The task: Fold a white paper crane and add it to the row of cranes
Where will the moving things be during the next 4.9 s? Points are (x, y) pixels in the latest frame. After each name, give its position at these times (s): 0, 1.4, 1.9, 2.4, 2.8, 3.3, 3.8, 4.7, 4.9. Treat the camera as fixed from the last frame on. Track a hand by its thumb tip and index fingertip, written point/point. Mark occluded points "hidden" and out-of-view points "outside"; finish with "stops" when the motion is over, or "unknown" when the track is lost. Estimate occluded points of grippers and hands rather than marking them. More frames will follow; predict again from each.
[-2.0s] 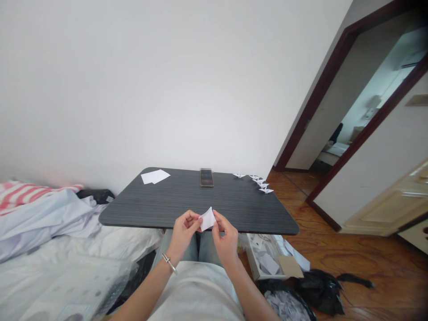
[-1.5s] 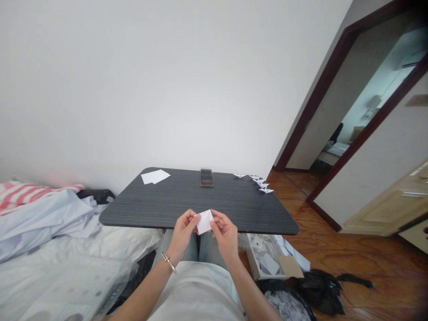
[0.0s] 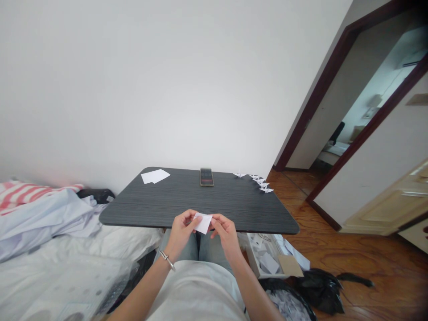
left hand: (203, 217)/(202, 220) (202, 218)/(196, 218) (208, 228)/(201, 218) (205, 229)/(202, 218) (202, 227)/(204, 216) (198, 228)/(205, 217) (201, 225)/(206, 210) (199, 224)/(202, 210) (195, 222)/(201, 209)
right hand: (212, 220)/(207, 218) (203, 233)/(204, 223) (205, 230)/(204, 221) (208, 227)/(205, 220) (208, 227)/(206, 219) (207, 226)/(206, 218) (207, 226)/(207, 216) (207, 221)/(207, 219) (207, 222)/(207, 218)

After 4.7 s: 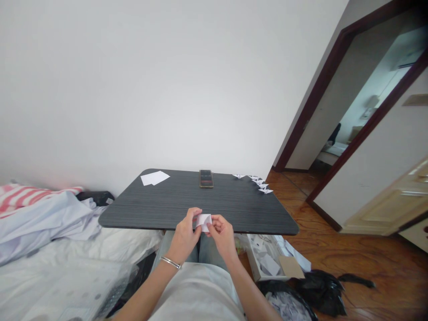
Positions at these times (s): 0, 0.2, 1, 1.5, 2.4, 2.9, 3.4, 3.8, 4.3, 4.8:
left hand: (199, 226)/(202, 212) (195, 224)/(201, 210) (196, 219)/(200, 217) (195, 221)/(199, 220) (201, 223)/(202, 211) (200, 222)/(203, 209) (198, 221)/(203, 206) (198, 220)/(203, 205) (198, 220)/(202, 212) (200, 219)/(203, 214)
right hand: (207, 222)/(207, 220) (207, 224)/(207, 220) (202, 227)/(206, 216) (201, 229)/(200, 221) (209, 223)/(204, 215) (210, 223)/(206, 214) (211, 224)/(206, 215) (210, 225)/(205, 215) (207, 227)/(201, 217) (206, 226)/(200, 221)

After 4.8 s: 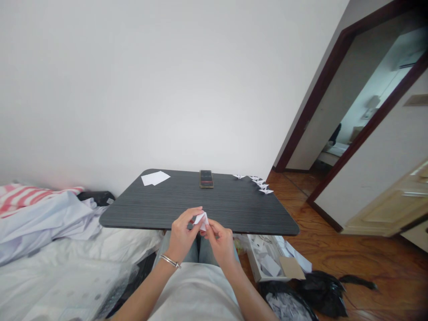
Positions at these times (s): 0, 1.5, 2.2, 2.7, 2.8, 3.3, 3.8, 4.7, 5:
left hand: (202, 220)/(204, 214) (199, 224)/(209, 213) (204, 223)/(207, 208) (201, 217)/(203, 207) (201, 216)/(202, 208) (200, 214)/(201, 210) (201, 218)/(205, 210) (203, 224)/(209, 214) (206, 227)/(212, 217)
right hand: (208, 226)/(201, 221) (209, 223)/(204, 218) (211, 221)/(206, 217) (210, 223)/(206, 222) (208, 224)/(207, 225) (208, 223)/(207, 228) (205, 224)/(208, 221) (206, 223)/(205, 218) (209, 222)/(209, 221)

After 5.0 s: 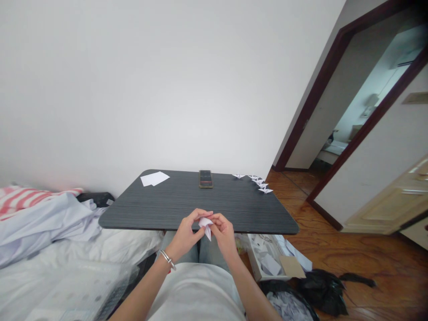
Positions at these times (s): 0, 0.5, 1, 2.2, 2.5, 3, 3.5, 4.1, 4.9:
left hand: (205, 227)/(211, 217) (205, 223)/(207, 214) (204, 222)/(207, 215) (203, 222)/(202, 216) (200, 218)/(200, 211) (200, 220)/(203, 213) (199, 221)/(204, 214) (200, 225)/(207, 218) (201, 227)/(210, 219)

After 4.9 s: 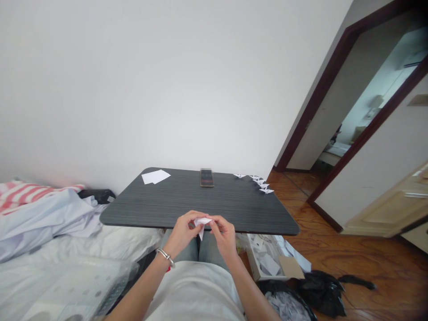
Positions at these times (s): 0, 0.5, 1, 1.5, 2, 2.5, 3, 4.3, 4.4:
left hand: (201, 226)/(209, 218) (202, 225)/(210, 219) (203, 223)/(210, 217) (200, 222)/(208, 219) (201, 221)/(207, 219) (200, 216)/(206, 213) (201, 216)/(199, 205) stops

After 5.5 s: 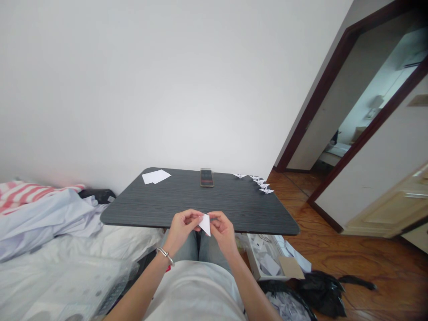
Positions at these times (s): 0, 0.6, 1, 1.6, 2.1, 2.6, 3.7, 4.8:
left hand: (203, 219)/(204, 217) (203, 224)/(205, 221) (203, 225)/(203, 225) (203, 224)/(201, 227) (205, 219)/(203, 217) (205, 219)/(205, 222) (210, 227)/(205, 229) (210, 227)/(209, 225)
right hand: (208, 224)/(209, 217) (209, 223)/(209, 220) (208, 223)/(209, 223) (209, 223)/(210, 226) (209, 222)/(212, 218) (209, 220)/(209, 225) (212, 218)/(211, 223) (214, 217)/(214, 224)

